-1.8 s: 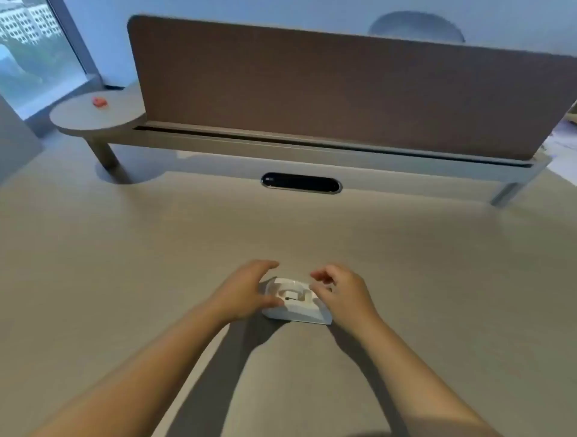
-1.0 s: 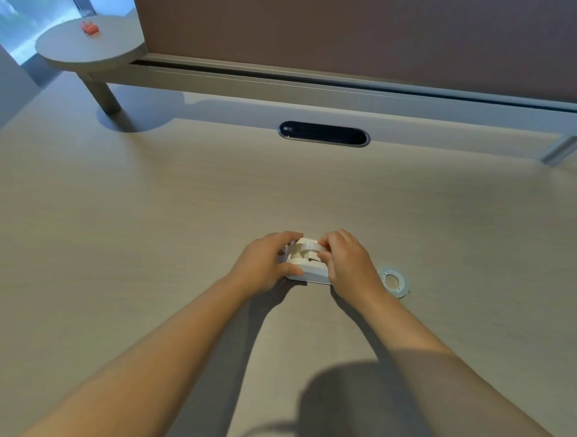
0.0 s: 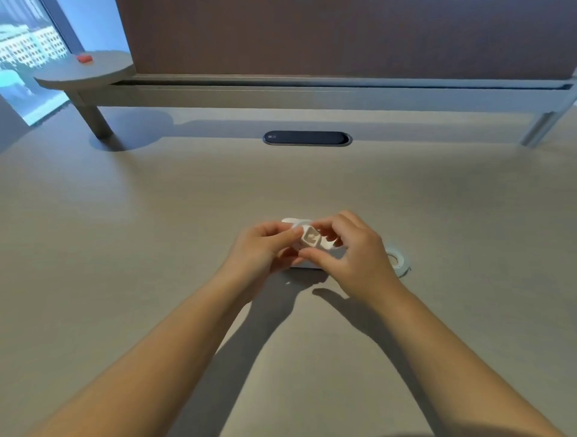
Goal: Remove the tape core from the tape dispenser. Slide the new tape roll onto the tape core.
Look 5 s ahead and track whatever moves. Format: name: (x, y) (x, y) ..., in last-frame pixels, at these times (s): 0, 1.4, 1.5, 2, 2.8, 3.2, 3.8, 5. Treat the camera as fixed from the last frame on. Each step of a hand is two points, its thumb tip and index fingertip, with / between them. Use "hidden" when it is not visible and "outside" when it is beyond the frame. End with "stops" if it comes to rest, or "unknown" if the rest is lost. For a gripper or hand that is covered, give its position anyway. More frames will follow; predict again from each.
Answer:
white plastic tape core: (311, 237) (450, 281) (450, 281) (424, 265) (332, 270) stops
empty white tape ring: (304, 228) (331, 302) stops
clear tape roll: (396, 262) (397, 257) (396, 254) (372, 255) (322, 262) stops
left hand: (303, 229)/(308, 237) (389, 268)/(386, 256) (388, 262)/(384, 252) (370, 251)/(380, 261) (320, 264)/(334, 266) (317, 264)/(329, 271) stops
right hand: (296, 244)/(304, 230) (436, 273)/(446, 278) (434, 273)/(444, 281) (416, 261)/(426, 245) (328, 270)/(331, 258) (323, 273)/(331, 261) (325, 270)/(333, 256) (326, 277)/(331, 268)

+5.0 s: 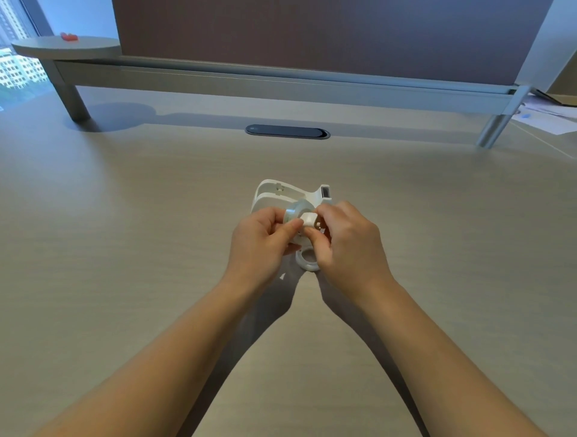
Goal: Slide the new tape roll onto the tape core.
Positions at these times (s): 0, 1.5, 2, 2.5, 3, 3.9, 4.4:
white plastic tape core: (310, 220) (304, 228) (307, 217) (309, 226) (307, 224) (291, 216) (287, 217)
clear tape roll: (299, 216) (297, 228) (304, 211) (311, 226) (311, 223) (297, 213) (289, 225)
left hand: (298, 215)/(306, 221) (296, 215)/(308, 228) (297, 207)/(310, 214) (316, 227)/(321, 222) (311, 224)/(320, 209) (298, 205)/(319, 201) (288, 204)/(306, 212)
right hand: (305, 227)/(310, 222) (305, 232)/(303, 223) (301, 219)/(299, 200) (316, 208)/(310, 216) (305, 209)/(308, 215) (299, 213)/(302, 205) (286, 228)/(286, 205)

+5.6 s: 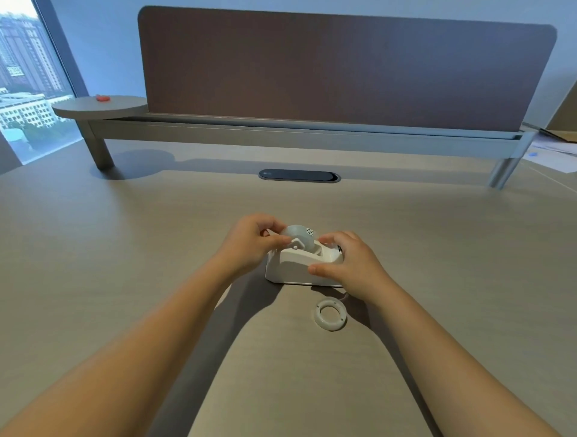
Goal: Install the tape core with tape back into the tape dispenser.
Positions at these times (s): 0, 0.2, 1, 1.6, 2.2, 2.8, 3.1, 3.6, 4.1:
left hand: (292, 234)/(293, 230) (291, 236)/(293, 229) (295, 228)/(300, 232) (295, 227)/(301, 228) (287, 231)/(286, 224) (299, 245)/(286, 226) (300, 252)/(287, 227) stops
right hand: (305, 263)/(314, 235) (306, 262)/(315, 233) (304, 264)/(313, 239) (304, 229)/(302, 240) (321, 230)/(308, 226) (304, 217)/(327, 225) (337, 226)/(354, 226) (336, 241)/(349, 251) (343, 251)/(347, 249)

